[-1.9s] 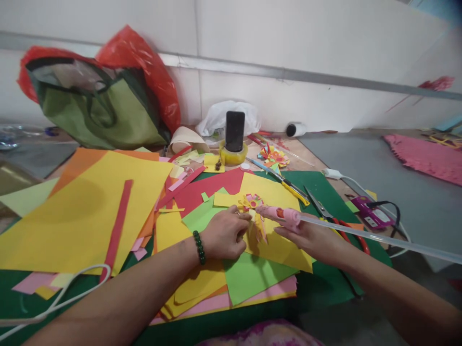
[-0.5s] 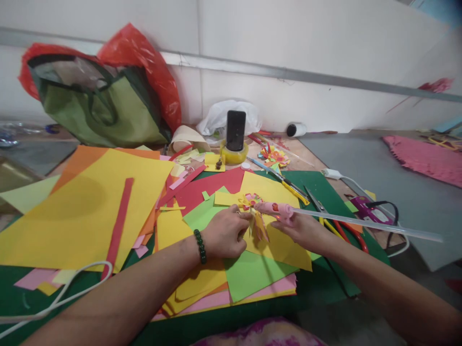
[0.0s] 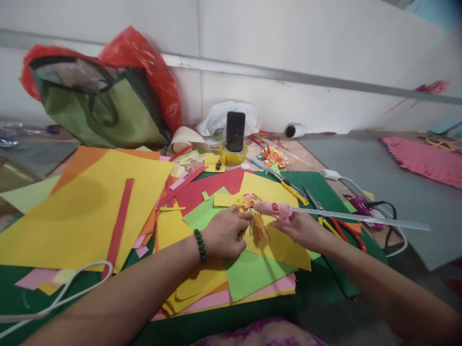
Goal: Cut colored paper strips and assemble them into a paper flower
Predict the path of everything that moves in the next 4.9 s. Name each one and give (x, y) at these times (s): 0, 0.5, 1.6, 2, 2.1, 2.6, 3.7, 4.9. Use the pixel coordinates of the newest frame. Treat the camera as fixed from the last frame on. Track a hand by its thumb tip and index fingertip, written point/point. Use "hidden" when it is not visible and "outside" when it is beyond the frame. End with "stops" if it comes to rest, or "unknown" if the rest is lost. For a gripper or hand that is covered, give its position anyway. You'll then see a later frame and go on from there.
pink hot glue gun: (279, 211) (280, 210) (316, 184) (325, 178) (329, 183) stops
paper flower with streamers: (250, 206) (251, 206) (254, 209) (256, 214) (258, 212) (253, 219) (250, 213) (249, 211)
left hand: (238, 240)/(237, 242) (238, 240)/(238, 242) (237, 241)/(237, 243) (249, 218)/(243, 219) (253, 218)/(245, 218) (253, 218)/(245, 221) (242, 210)/(244, 213) (243, 212)/(244, 216)

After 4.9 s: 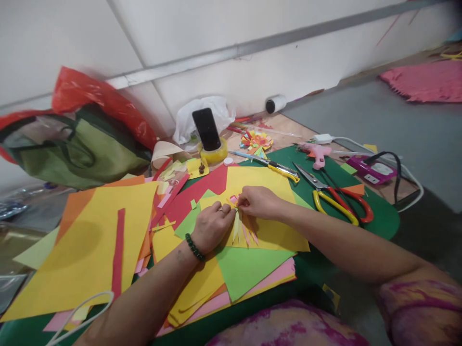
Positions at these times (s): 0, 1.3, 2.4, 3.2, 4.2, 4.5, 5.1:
paper flower with streamers: (237, 209) (236, 206) (229, 202) (220, 196) (221, 206) (224, 200) (224, 200)
left hand: (230, 211)/(233, 215) (208, 210)/(220, 202) (226, 201)/(223, 189) (224, 210)/(220, 198) (229, 210)/(224, 205) (235, 217)/(227, 206) (232, 214)/(225, 211)
right hand: (241, 206)/(240, 209) (246, 208)/(245, 212) (229, 193)/(232, 179) (224, 205)/(223, 185) (226, 205)/(222, 188) (227, 200)/(226, 181) (226, 201)/(228, 180)

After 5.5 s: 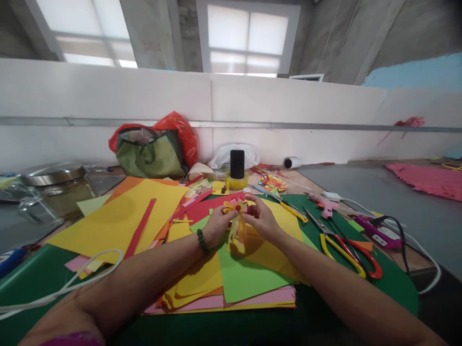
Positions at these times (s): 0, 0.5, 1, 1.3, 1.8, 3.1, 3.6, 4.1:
paper flower with streamers: (238, 211) (237, 210) (233, 207) (232, 207) (204, 185) (234, 195) (238, 201) (234, 197)
left hand: (246, 211)/(241, 211) (242, 209)/(239, 210) (238, 206)/(234, 207) (238, 205)/(233, 206) (207, 183)/(202, 186) (237, 197)/(234, 196) (240, 203)/(236, 202) (238, 200)/(233, 200)
right hand: (241, 215)/(242, 199) (246, 203)/(248, 210) (306, 171)/(301, 186) (320, 168)/(315, 178) (333, 174)/(328, 182) (239, 203)/(240, 208) (237, 208)/(242, 217) (266, 184)/(266, 192)

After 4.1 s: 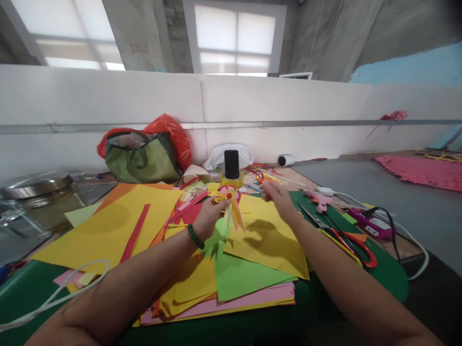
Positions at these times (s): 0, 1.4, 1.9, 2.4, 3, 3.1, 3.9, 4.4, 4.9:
paper flower with streamers: (230, 198) (249, 191) (233, 205) (226, 202) (230, 204) (231, 204) (231, 203) (229, 196) (223, 191)
left hand: (233, 200)/(229, 201) (128, 168)/(150, 171) (239, 206)/(234, 209) (232, 202)/(225, 203) unknown
right hand: (261, 183)/(261, 191) (245, 195)/(252, 205) (232, 212)/(241, 220) (289, 165)/(284, 178) (286, 170)/(277, 178) (267, 179)/(258, 183) (236, 208)/(238, 213) (228, 220)/(237, 230) (250, 191)/(250, 198)

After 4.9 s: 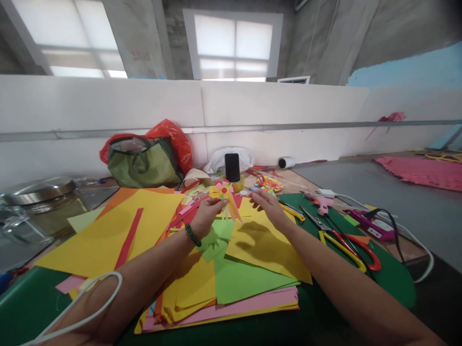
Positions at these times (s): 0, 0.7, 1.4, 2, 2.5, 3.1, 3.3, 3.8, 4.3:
paper flower with streamers: (224, 194) (229, 202) (242, 218) (234, 206) (235, 208) (237, 209) (240, 214) (221, 197) (232, 203)
left hand: (232, 200)/(223, 206) (236, 205)/(233, 208) (252, 228)/(252, 225) (238, 213)/(229, 215) (242, 212)/(232, 217) (242, 215)/(230, 220) (246, 221)/(239, 222) (229, 199)/(216, 209) (239, 210)/(236, 211)
right hand: (251, 194)/(251, 201) (238, 210)/(247, 221) (245, 206)/(249, 210) (292, 174)/(295, 187) (244, 205)/(242, 208) (275, 179)/(274, 187) (253, 195)/(247, 195) (297, 170)/(291, 183) (236, 217)/(238, 223)

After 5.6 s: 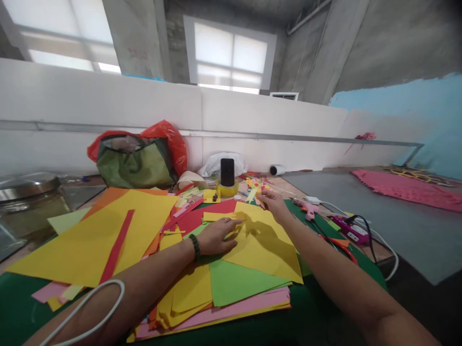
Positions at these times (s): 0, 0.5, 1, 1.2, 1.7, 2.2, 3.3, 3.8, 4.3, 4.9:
left hand: (235, 242)/(242, 223) (236, 243)/(237, 240) (236, 243)/(236, 240) (235, 243)/(235, 241) (244, 240)/(249, 227) outside (231, 313)/(233, 293) (228, 296)/(228, 298) (203, 303)/(217, 295) (192, 303)/(194, 279)
right hand: (254, 193)/(258, 198) (263, 171)/(263, 171) (274, 179)/(277, 182) (264, 209)/(261, 203) (359, 316)/(343, 295) unknown

